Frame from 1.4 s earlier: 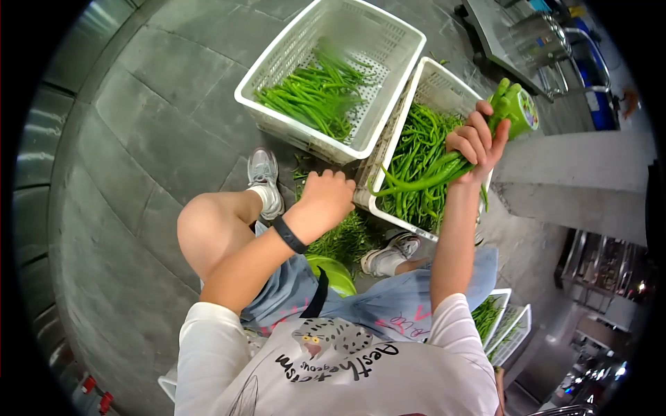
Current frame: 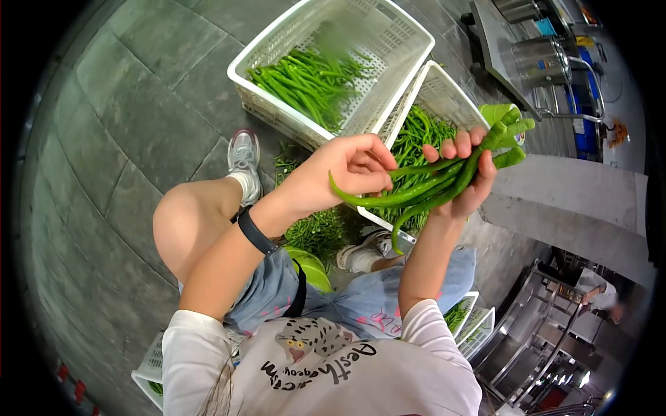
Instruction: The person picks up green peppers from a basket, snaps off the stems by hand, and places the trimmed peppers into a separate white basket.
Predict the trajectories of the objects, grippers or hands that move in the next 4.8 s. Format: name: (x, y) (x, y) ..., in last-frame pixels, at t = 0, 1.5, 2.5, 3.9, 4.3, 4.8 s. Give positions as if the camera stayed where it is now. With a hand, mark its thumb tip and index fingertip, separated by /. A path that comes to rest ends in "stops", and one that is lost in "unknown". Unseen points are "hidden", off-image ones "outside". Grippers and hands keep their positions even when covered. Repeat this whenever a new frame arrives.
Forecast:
bunch of green peppers: (458, 175) (328, 46) hidden hidden hidden hidden
bunch of green peppers: hidden hidden hidden (467, 206) (483, 220) (477, 224)
left hand: (387, 180)/(392, 172) (326, 206)/(329, 191) (338, 220)/(347, 198) (339, 214)/(349, 191) (343, 213)/(353, 190) (422, 238)/(436, 207)
right hand: (494, 156)/(478, 139) (328, 63)/(342, 49) (393, 196)/(382, 184) (478, 207)/(476, 201) (500, 219)/(500, 214) (493, 232)/(502, 224)

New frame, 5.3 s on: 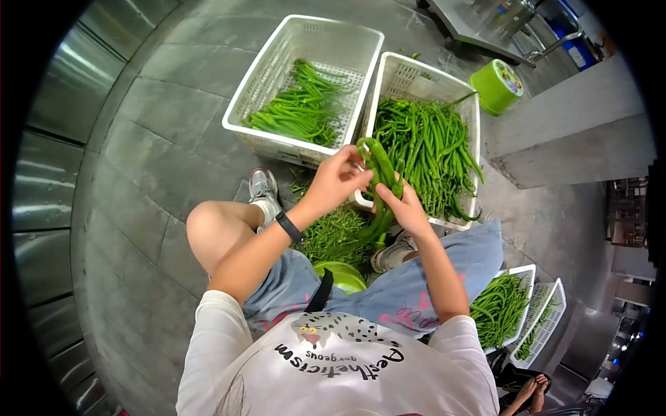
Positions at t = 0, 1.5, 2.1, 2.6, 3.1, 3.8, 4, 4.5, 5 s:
bunch of green peppers: (383, 185) (386, 197) (385, 207) (387, 206) (386, 218) (375, 203) (374, 209) (363, 214) (363, 218)
left hand: (369, 173)/(366, 160) (357, 175)/(356, 165) (353, 173)/(351, 180) (369, 201)/(368, 201) (368, 204)/(360, 209) (331, 174)/(337, 168) (366, 213)/(373, 197) (356, 205)/(356, 195) (350, 183)/(351, 184)
right hand: (378, 186)/(373, 176) (377, 204)/(375, 201) (383, 207)/(380, 216) (383, 208)/(377, 208) (383, 221)/(375, 220) (373, 207)/(379, 205) (359, 212)/(368, 204) (360, 217)/(366, 212) (372, 215)/(368, 213)

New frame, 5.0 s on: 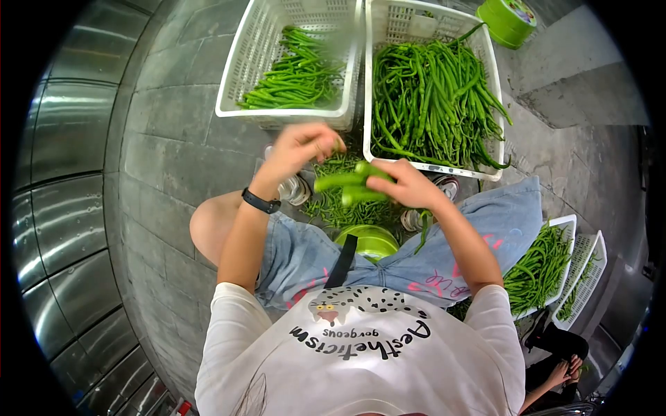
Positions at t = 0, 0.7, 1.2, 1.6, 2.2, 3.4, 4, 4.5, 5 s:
bunch of green peppers: (362, 185) (424, 156) (470, 153) (450, 154) (435, 150) (265, 94) hidden hidden hidden
left hand: (336, 149)/(339, 149) (391, 182)/(405, 182) (377, 169)/(385, 160) (381, 193)/(386, 186) (362, 155)/(368, 161) (294, 163)/(296, 147) (328, 176)/(325, 153) (327, 170)/(322, 152) (326, 171)/(324, 157)
right hand: (370, 181)/(369, 178) (428, 121)/(418, 117) (497, 120)/(484, 115) (469, 113)/(460, 111) (455, 113)/(448, 118) (268, 107)/(271, 89) (433, 107)/(413, 96) (422, 117)/(411, 113) (443, 100)/(425, 102)

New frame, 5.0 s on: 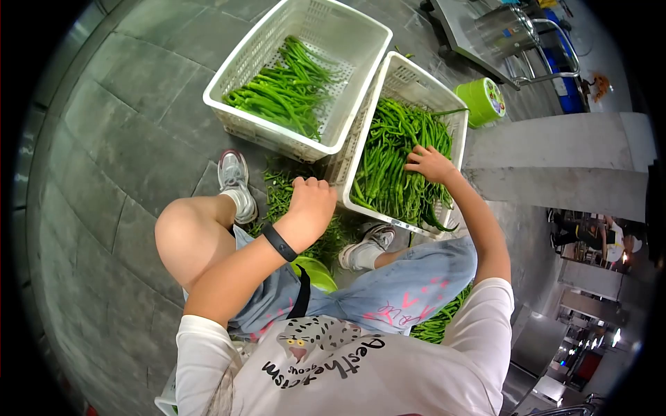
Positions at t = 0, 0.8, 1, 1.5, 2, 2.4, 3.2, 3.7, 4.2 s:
bunch of green peppers: hidden (454, 180) (400, 211) (397, 223) (397, 233) (399, 234) (387, 231) (387, 242) (406, 229)
green pepper with a brown tip: hidden hidden (400, 238) (402, 241) (404, 251) (405, 251) (395, 252) (397, 258) (415, 242)
left hand: (323, 209)/(324, 194) (344, 154)/(351, 142) (371, 176)/(377, 164) (376, 210)/(372, 202) (378, 225)/(375, 220) (379, 217)/(375, 226) (369, 225)/(366, 212) (375, 239)/(357, 230) (371, 204)/(363, 202)
right hand: (423, 170)/(409, 167) (481, 169)/(461, 157) (398, 202)/(389, 194) (387, 222)/(381, 216) (390, 236)/(379, 239) (394, 237)/(382, 240) (378, 225)/(369, 223) (384, 236)/(364, 228) (415, 215)/(394, 211)

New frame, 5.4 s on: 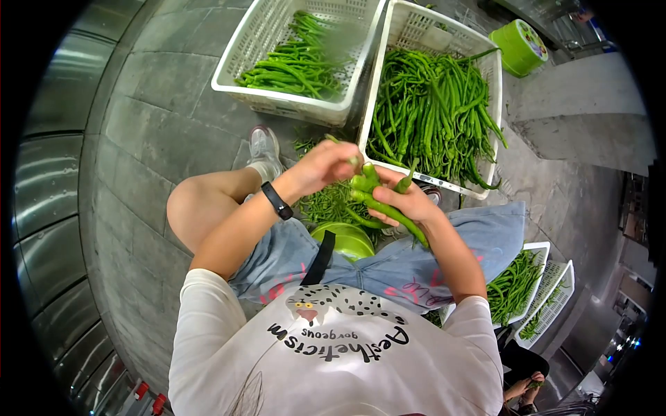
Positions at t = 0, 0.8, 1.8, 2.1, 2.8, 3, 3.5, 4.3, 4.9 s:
bunch of green peppers: (381, 197) (372, 195) (374, 177) (396, 162) (397, 164) (395, 166) (401, 168) (452, 160) (404, 174)
green pepper with a brown tip: (395, 213) (382, 218) (377, 200) (378, 169) (369, 174) (364, 174) (360, 165) (346, 172) hidden
left hand: (351, 142)/(344, 169) (361, 170)/(348, 164) (351, 136)/(350, 140) (351, 161)/(355, 153) (369, 167)/(370, 175) (371, 164)/(374, 167) (363, 154)/(372, 155) (338, 157)/(337, 161) (360, 151)/(364, 144)
right hand: (372, 190)/(356, 174) (350, 178)/(354, 174) (361, 158)/(358, 153) (390, 136)/(391, 137) (393, 138)/(395, 144) (385, 143)/(385, 145) (403, 143)/(388, 139) (469, 129)/(456, 122) (413, 137)/(394, 133)

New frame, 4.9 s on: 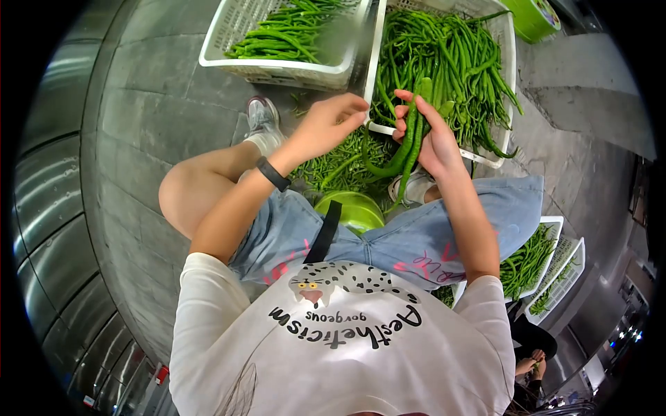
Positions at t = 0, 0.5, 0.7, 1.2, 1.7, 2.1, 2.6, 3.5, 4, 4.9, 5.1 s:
bunch of green peppers: (412, 140) (401, 133) (421, 129) (422, 120) (419, 102) (420, 103) (426, 93) (438, 98) outside hidden hidden
left hand: (361, 116)/(365, 107) (368, 119)/(378, 145) (368, 145)/(380, 144) (362, 157)/(380, 139) (359, 135)/(376, 120) (351, 141)/(368, 107) (348, 113)/(353, 112) (339, 115)/(343, 117) (314, 141)/(317, 124) (338, 162)/(341, 153) (335, 164)/(342, 154)
right hand: (421, 99)/(398, 95) (424, 94)/(394, 83) (455, 88)/(432, 78) (470, 96)/(452, 93) (463, 95)/(454, 80) (452, 90)/(445, 80) (486, 92)/(478, 80) (489, 95)/(477, 86) outside (387, 93)/(376, 86) (440, 92)/(428, 78)

